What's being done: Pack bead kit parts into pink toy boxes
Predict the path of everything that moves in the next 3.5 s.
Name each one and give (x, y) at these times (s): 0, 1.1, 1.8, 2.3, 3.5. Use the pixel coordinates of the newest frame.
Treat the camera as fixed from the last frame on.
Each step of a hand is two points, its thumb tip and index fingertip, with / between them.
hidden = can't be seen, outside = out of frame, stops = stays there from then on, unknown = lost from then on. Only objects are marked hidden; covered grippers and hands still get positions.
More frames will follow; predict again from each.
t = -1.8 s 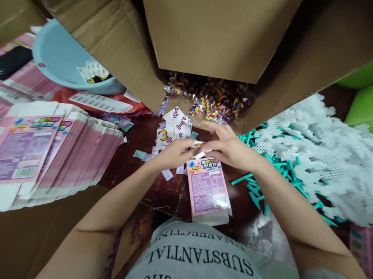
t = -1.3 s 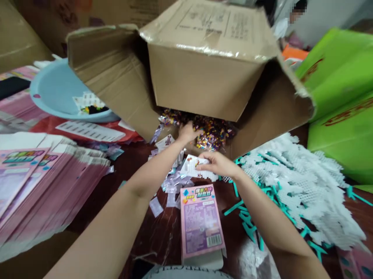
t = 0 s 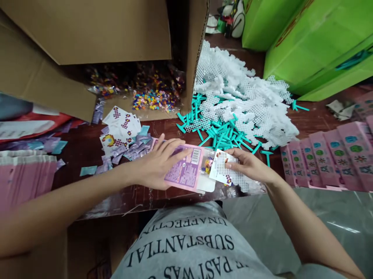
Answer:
pink toy box: (182, 166) (141, 201) (146, 167) (140, 158) (156, 171)
white plastic pegboard: (245, 181) (137, 197) (132, 182) (128, 171) hidden
small purple sachet: hidden (155, 147) (174, 132) (191, 71) hidden
left hand: (171, 180)/(192, 152) (147, 237)/(111, 183) (130, 185)/(115, 175) (135, 176)/(110, 171) (154, 180)/(124, 157)
right hand: (226, 165)/(221, 157) (154, 151)/(152, 145) (177, 126)/(177, 128) (178, 82)/(173, 82) (176, 162)/(169, 146)

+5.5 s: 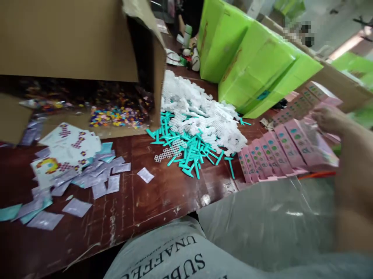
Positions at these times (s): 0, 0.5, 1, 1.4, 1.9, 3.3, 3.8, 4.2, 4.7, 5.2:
pink toy box: hidden (115, 190) (127, 178) (132, 187) (128, 186) (103, 214) (100, 217) (110, 212) (118, 200) (108, 199)
white pattern card: hidden hidden hidden hidden (48, 133) (60, 127) (127, 107) (167, 147) (166, 154) (129, 152)
bag of colorful beads: hidden hidden hidden hidden hidden hidden (138, 114) (159, 153) (163, 156) (125, 153)
right hand: (303, 115)/(313, 118) (122, 181)/(109, 173) unknown

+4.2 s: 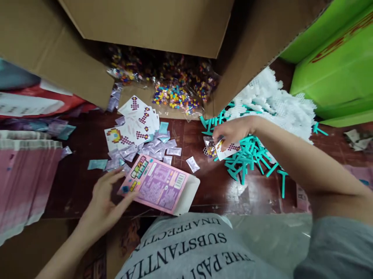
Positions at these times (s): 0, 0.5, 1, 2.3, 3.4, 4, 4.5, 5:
pink toy box: (159, 185) (171, 185) (164, 185) (135, 167) (189, 179) (191, 187) (192, 182) (184, 185)
white pattern card: (228, 148) (221, 154) (192, 147) hidden hidden hidden hidden hidden
bag of colorful beads: (211, 149) (214, 152) (186, 143) (126, 171) hidden hidden hidden hidden
teal T-shaped tool: hidden hidden hidden (211, 148) hidden (178, 177) (172, 179) hidden
left hand: (136, 192)/(128, 173) (171, 194)/(175, 163) (162, 177)/(162, 168) (133, 192)/(118, 182) (176, 204)/(160, 185) (182, 202)/(174, 178) (183, 197)/(173, 175) (174, 192)/(154, 167)
right hand: (224, 151)/(219, 146) (224, 153)/(219, 149) (195, 155)/(196, 145) (215, 148)/(210, 147) unknown

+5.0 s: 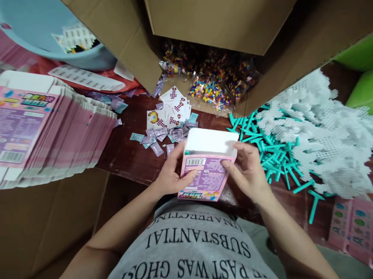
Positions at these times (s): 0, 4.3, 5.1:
pink toy box: (22, 128) outside (196, 153)
left hand: (195, 173)/(183, 146) outside (195, 148)/(193, 139)
right hand: (226, 164)/(234, 146) (228, 161)/(217, 158) (216, 145)/(220, 125)

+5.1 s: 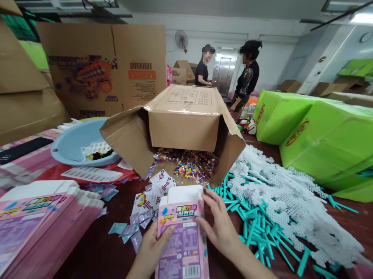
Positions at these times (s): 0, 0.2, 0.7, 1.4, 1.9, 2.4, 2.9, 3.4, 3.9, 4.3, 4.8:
pink toy box: (182, 236) (190, 237) (198, 265) (185, 271) (172, 245) (176, 255) (181, 261) (181, 276) (192, 263) (182, 244) (191, 262)
white pattern card: hidden hidden hidden (143, 202) (142, 206) (186, 179) (190, 175) (210, 198) (251, 185) (251, 194) (207, 220)
bag of colorful beads: hidden hidden hidden hidden hidden hidden (198, 179) (201, 193) (268, 188) (269, 195) hidden
left hand: (178, 228)/(177, 218) (182, 242)/(174, 212) (186, 231)/(186, 234) (171, 242)/(170, 246) (144, 230)/(143, 236) (150, 245)/(150, 248) (154, 258)/(156, 248) outside/(196, 234) (184, 261)/(190, 240) (181, 244)/(176, 228) (189, 251)/(183, 236)
right hand: (196, 220)/(197, 200) (203, 237)/(200, 211) (208, 230)/(205, 232) (198, 234)/(195, 234) (135, 201)/(139, 198) (180, 172)/(186, 173) (193, 176)/(194, 167) (211, 205)/(209, 197) (250, 189)/(247, 180) (251, 196)/(252, 191) (218, 216)/(219, 212)

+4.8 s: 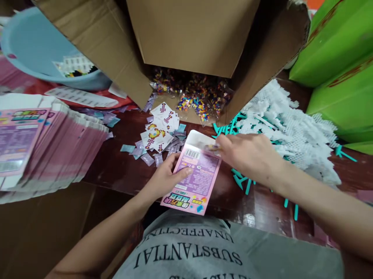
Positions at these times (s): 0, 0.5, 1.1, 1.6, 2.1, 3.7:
pink toy box: (193, 175) (190, 184) (170, 150) (160, 198) (174, 172) (192, 173)
white pattern card: (214, 147) (207, 164) hidden hidden hidden hidden
teal T-shaped tool: hidden hidden hidden (218, 129) hidden (177, 161)
left hand: (192, 169)/(187, 159) (185, 187)/(186, 169) (166, 167)/(157, 157) (142, 210)/(142, 190) (156, 185)/(151, 172) (181, 188)/(176, 171)
right hand: (226, 147)/(226, 144) (214, 165)/(203, 158) (224, 140)/(214, 131) (224, 136)/(215, 133) (190, 149)/(192, 147) (193, 163)/(171, 157)

